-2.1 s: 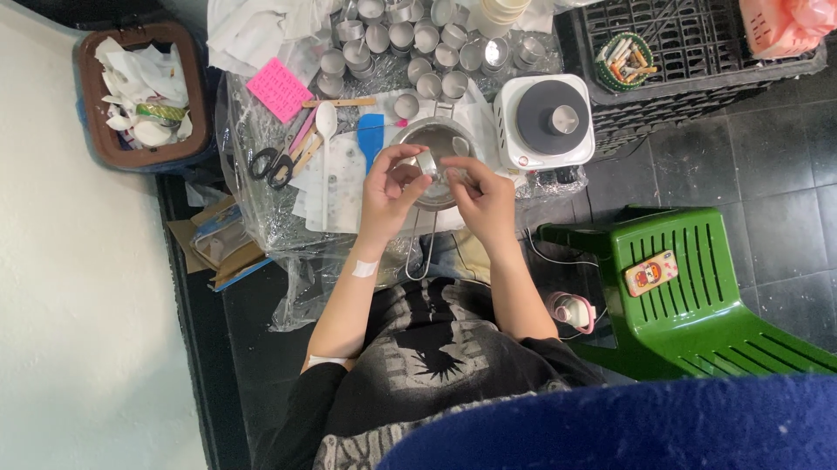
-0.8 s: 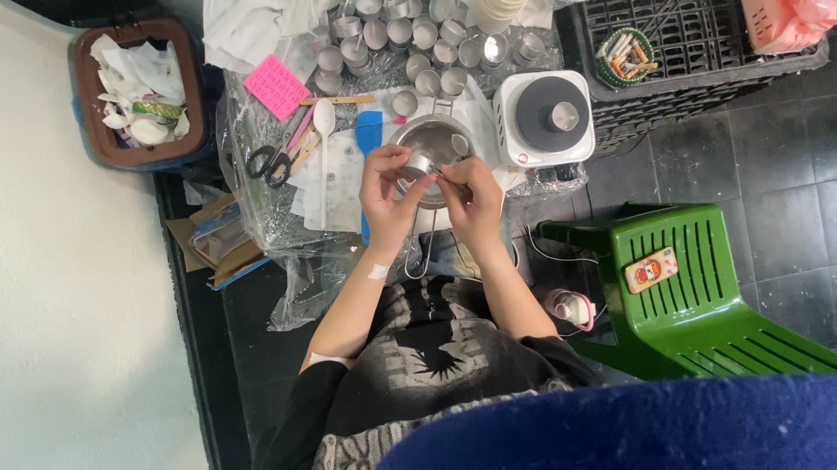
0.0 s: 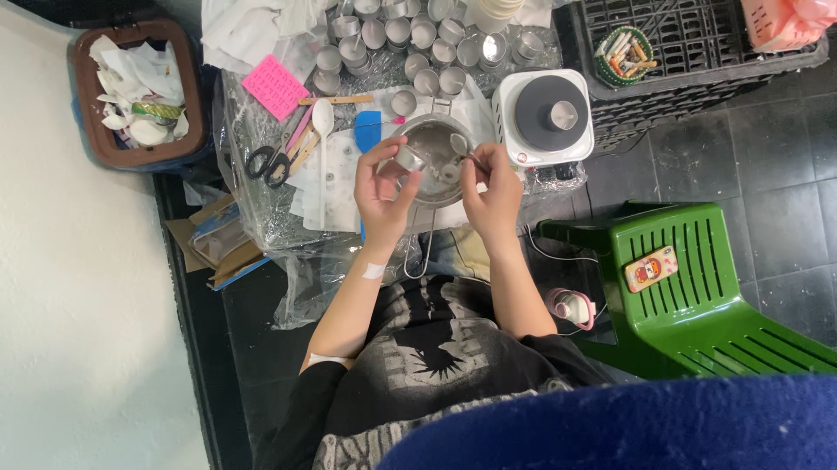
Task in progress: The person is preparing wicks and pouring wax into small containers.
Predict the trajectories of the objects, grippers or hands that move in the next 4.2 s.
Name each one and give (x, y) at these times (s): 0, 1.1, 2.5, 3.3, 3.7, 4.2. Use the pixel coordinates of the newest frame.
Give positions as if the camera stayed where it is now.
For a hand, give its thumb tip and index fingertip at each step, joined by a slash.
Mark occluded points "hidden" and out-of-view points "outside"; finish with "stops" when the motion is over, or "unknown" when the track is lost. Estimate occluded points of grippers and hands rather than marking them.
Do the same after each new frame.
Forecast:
small aluminium tealight cup: (408, 159) (426, 170) (444, 172) (435, 183) (449, 180) (446, 175)
metal tweezers: (466, 158) (448, 176) (465, 186) (456, 194) (465, 190) (475, 185)
left hand: (420, 175)/(394, 149) (421, 194)/(410, 164) (450, 196)/(435, 150) (424, 171)/(423, 163) (450, 199)/(441, 160) (443, 196)/(437, 147)
right hand: (465, 162)/(473, 158) (444, 183)/(450, 163) (455, 175)/(460, 159) (444, 180)/(447, 169) (462, 176)/(467, 172) (462, 178)/(467, 170)

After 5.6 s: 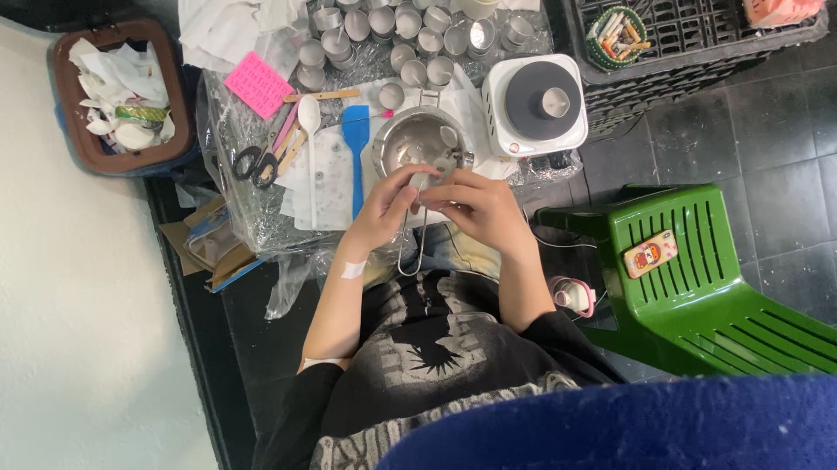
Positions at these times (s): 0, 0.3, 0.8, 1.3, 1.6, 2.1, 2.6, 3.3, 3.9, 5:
small aluminium tealight cup: (421, 184) (424, 191) (424, 178) (421, 176) (418, 171) (436, 166) (532, 124) (529, 117) stops
metal tweezers: hidden (443, 201) (445, 196) (442, 194) (441, 189) (454, 185) (550, 146) (423, 177) (320, 158) hidden
pink-handled needle tool: (386, 114) (386, 114) (386, 114) (386, 114) (386, 114) (386, 114) (386, 114) (386, 114) (386, 114) (448, 156)
left hand: (419, 188)/(436, 172) (415, 183)/(436, 179) (434, 189)/(430, 160) (428, 185)/(427, 160) (428, 183)/(418, 154) (436, 186)/(426, 155) (436, 184)/(427, 154) (424, 186)/(417, 164) (314, 168)/(307, 170) (386, 168)/(384, 167)
right hand: (436, 209)/(425, 194) (433, 206)/(432, 196) (439, 197)/(440, 188) (434, 194)/(435, 189) (432, 188)/(436, 183) (445, 187)/(445, 178) (536, 140)/(540, 135) (436, 189)/(429, 162) (424, 183)/(424, 162) (441, 165)/(433, 148)

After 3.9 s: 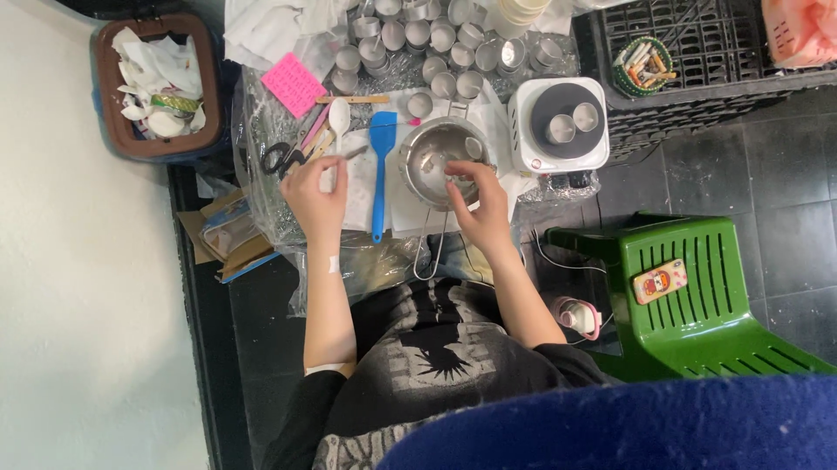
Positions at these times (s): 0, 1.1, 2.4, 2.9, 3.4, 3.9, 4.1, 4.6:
metal tweezers: (351, 154) hidden (361, 182) stops
pink-handled needle tool: (412, 121) (475, 162) (618, 123) (623, 108) (628, 119) (637, 108) (625, 110) (634, 111)
left hand: (343, 164)/(336, 165) (414, 168)/(414, 167) (425, 231)/(411, 200) stops
right hand: (450, 186)/(452, 165) (468, 170)/(461, 153) (606, 121)/(613, 119) (612, 107)/(619, 101) (615, 119)/(620, 113) (624, 110)/(630, 104) (613, 110)/(619, 105) (620, 111)/(628, 107)

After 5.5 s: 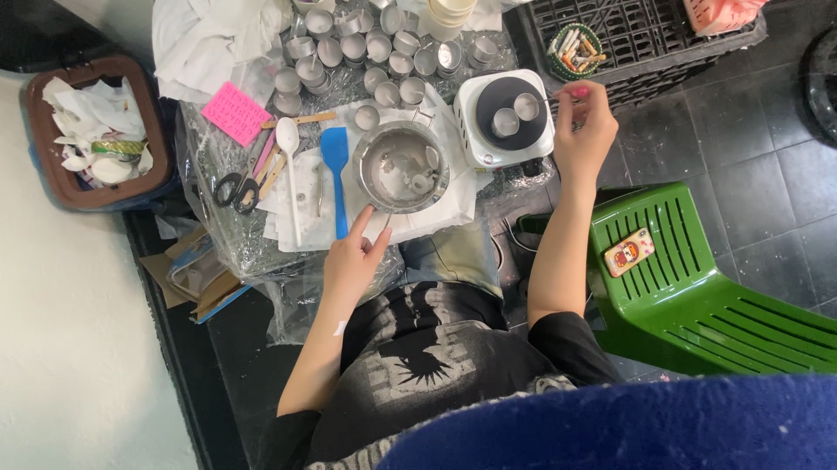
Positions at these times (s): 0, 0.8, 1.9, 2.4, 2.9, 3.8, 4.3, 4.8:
pink-handled needle tool: (575, 93) (544, 105) (566, 96) (574, 94) (574, 92) (561, 99) (583, 103) (550, 107)
right hand: (564, 93)/(569, 88) (535, 109)/(539, 103) (554, 97)/(560, 93) (561, 97)/(568, 92) (562, 92)/(570, 87) (550, 99)/(556, 95) (568, 101)/(574, 99) (538, 108)/(544, 103)

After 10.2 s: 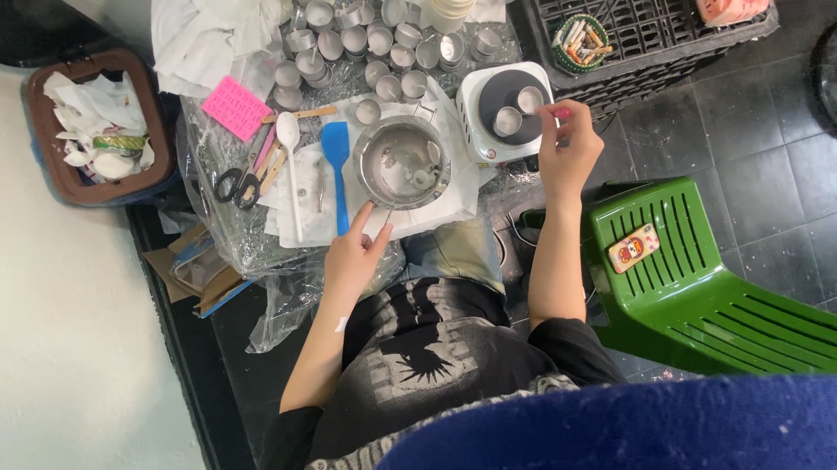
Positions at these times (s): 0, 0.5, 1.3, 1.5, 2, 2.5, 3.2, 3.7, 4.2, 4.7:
pink-handled needle tool: (558, 114) (548, 115) (557, 117) (549, 113) (556, 110) (553, 114) (550, 113) (565, 112) (567, 102) (576, 104)
right hand: (545, 110)/(553, 108) (536, 112)/(540, 108) (542, 115)/(549, 114) (536, 111)/(543, 109) (543, 105)/(549, 103) (541, 112)/(547, 109) (537, 112)/(542, 107) (552, 107)/(559, 104) (555, 98)/(561, 96) (563, 99)/(569, 98)

